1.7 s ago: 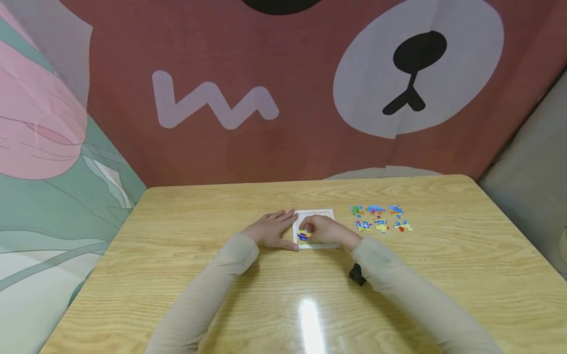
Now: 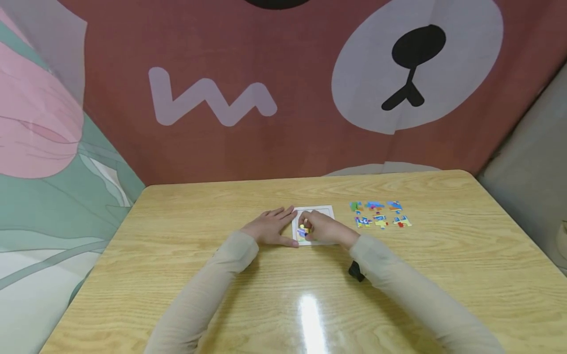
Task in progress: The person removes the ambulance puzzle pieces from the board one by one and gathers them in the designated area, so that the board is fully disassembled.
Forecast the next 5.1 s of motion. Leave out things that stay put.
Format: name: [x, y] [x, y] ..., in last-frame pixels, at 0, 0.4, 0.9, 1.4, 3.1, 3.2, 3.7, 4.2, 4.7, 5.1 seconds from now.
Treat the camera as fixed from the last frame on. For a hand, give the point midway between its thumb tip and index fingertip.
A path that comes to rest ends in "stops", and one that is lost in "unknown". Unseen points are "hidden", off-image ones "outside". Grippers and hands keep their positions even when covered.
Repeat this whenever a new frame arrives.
yellow puzzle piece with blue stripe: [303, 233] [303, 233] [304, 229] [317, 222] [367, 234] stops
right hand: [305, 233] [306, 232] [305, 224] [321, 216] [371, 227] [372, 228] [371, 230] stops

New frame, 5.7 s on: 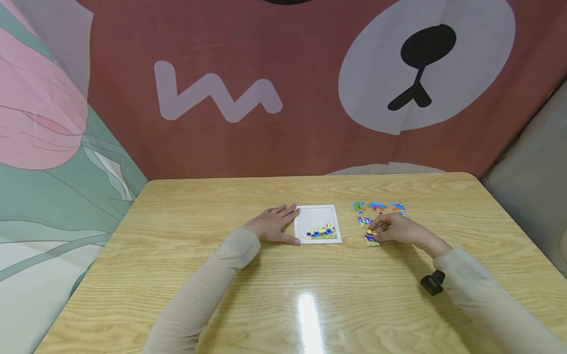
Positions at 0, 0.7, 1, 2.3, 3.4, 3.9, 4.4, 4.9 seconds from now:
yellow edge puzzle piece with wheel: [316, 234] [316, 234] [316, 234] [316, 233] [315, 233] [317, 232] [339, 224] [361, 222]
right hand: [374, 235] [362, 218] [346, 219] [320, 233] [319, 233] [321, 227] [346, 220] [368, 220]

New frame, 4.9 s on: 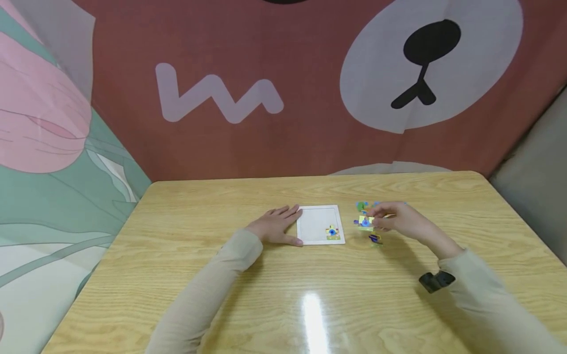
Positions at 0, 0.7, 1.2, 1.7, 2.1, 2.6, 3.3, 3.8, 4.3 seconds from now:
yellow edge puzzle piece with wheel: [365, 223] [389, 226] [393, 234] stops
right hand: [372, 220] [397, 223] [403, 232] [404, 236] [404, 235] [401, 236] [404, 236] [398, 229] [367, 220]

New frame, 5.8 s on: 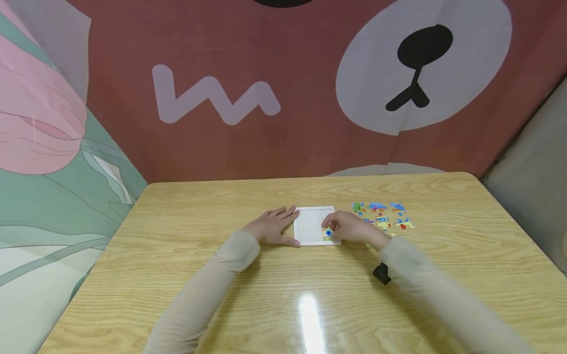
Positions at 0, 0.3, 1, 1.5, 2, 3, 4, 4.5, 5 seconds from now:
yellow corner puzzle piece with wheel: [329, 233] [328, 233] [328, 232] [342, 226] [363, 219] [404, 227] [414, 238] stops
right hand: [329, 234] [328, 235] [330, 228] [344, 222] [366, 216] [408, 221] [418, 232] stops

